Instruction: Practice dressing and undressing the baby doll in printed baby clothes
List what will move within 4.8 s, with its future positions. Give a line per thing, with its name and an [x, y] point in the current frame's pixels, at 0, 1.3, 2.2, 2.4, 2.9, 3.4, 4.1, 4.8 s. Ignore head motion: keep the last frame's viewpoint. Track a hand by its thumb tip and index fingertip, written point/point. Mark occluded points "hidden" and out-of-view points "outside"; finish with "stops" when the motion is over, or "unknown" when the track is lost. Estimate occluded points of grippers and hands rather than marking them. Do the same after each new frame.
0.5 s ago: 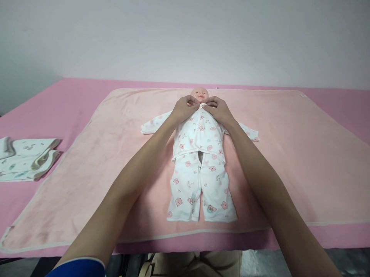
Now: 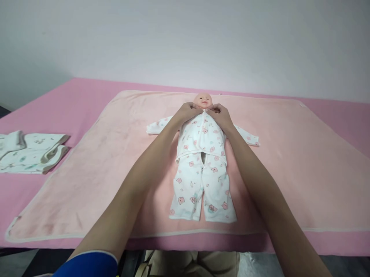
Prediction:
left hand: [203, 112]/[196, 112] [163, 159]/[161, 153] [204, 241]/[194, 226] [213, 223]/[207, 212] outside unknown
right hand: [206, 111]/[209, 110] [243, 181]/[242, 174] [232, 225]/[234, 217] [239, 223]/[237, 218] [236, 232]/[236, 218] [233, 237]/[233, 221] [233, 240]/[233, 228] [235, 239]/[234, 224]

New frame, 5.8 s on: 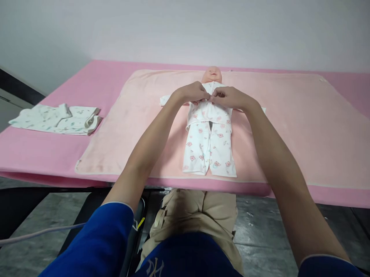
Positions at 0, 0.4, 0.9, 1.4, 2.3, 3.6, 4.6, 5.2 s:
left hand: [208, 102]/[203, 101] [210, 100]/[204, 100] [208, 101]/[204, 102] [210, 99]/[208, 100] [209, 91]/[203, 93] [214, 85]/[205, 84] [211, 85]/[205, 83] [215, 80]/[209, 85]
right hand: [208, 102]/[216, 103] [209, 100]/[215, 103] [208, 101]/[215, 103] [209, 101]/[215, 99] [207, 90]/[215, 93] [211, 83]/[217, 86] [211, 82]/[217, 87] [215, 79]/[218, 84]

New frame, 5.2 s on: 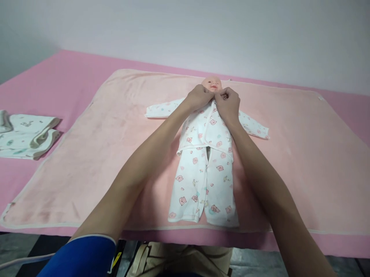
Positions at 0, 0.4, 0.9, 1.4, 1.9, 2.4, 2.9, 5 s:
pink-printed baby shirt: [208, 125] [212, 121] [209, 116] [210, 123] [175, 119] stops
pink-printed baby pants: [205, 185] [205, 185] [205, 185] [205, 185] [207, 178] [207, 194] [210, 210] hidden
left hand: [216, 94]/[208, 99] [211, 124]/[208, 113] [205, 138]/[203, 135] [151, 129]/[149, 130] [216, 116]/[202, 109] [201, 156]/[193, 143] [201, 181]/[187, 162] unknown
right hand: [216, 92]/[219, 98] [218, 118]/[220, 113] [216, 139]/[220, 139] [262, 148]/[267, 147] [218, 114]/[225, 118] [217, 160]/[225, 150] [213, 184]/[225, 163] unknown

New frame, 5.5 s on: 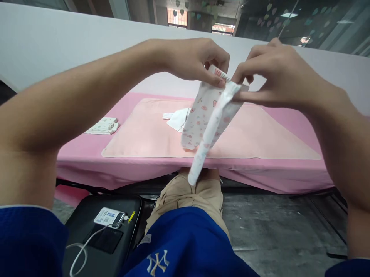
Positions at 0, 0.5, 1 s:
left hand: [222, 84]/[219, 83] [229, 89]/[214, 88] [220, 81]/[214, 89]
right hand: [227, 98]/[235, 94] [212, 88]/[224, 86] [218, 96]/[227, 89]

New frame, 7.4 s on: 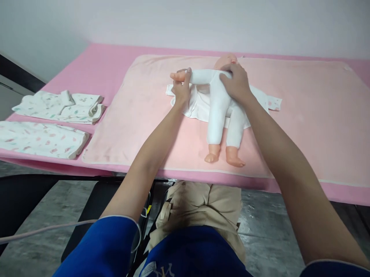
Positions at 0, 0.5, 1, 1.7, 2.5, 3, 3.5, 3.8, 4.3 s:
baby doll: [224, 94] [226, 96] [221, 94] [223, 93] [303, 75] outside [358, 112] stops
pink-printed baby shirt: hidden [197, 98] [251, 107] [260, 102] [260, 102] [260, 102] [260, 102] [230, 102] [224, 95]
right hand: [218, 76]/[218, 71] [241, 93]/[244, 85] [253, 93]/[251, 86] [263, 89]/[269, 77] [360, 57]/[359, 62] unknown

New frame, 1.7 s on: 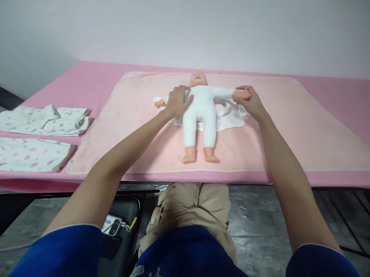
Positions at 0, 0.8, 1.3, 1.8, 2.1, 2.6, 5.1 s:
baby doll: [200, 104] [257, 89] [310, 108] [304, 115] stops
pink-printed baby shirt: [223, 114] [223, 114] [223, 114] [223, 114] [206, 111] [193, 107] hidden
left hand: [194, 96]/[192, 90] [227, 85]/[217, 85] [280, 99]/[270, 99] [252, 113]/[253, 109] [168, 113]/[160, 111] [197, 110]/[196, 104] [215, 10]/[187, 41]
right hand: [232, 100]/[235, 91] [291, 77]/[294, 80] unknown

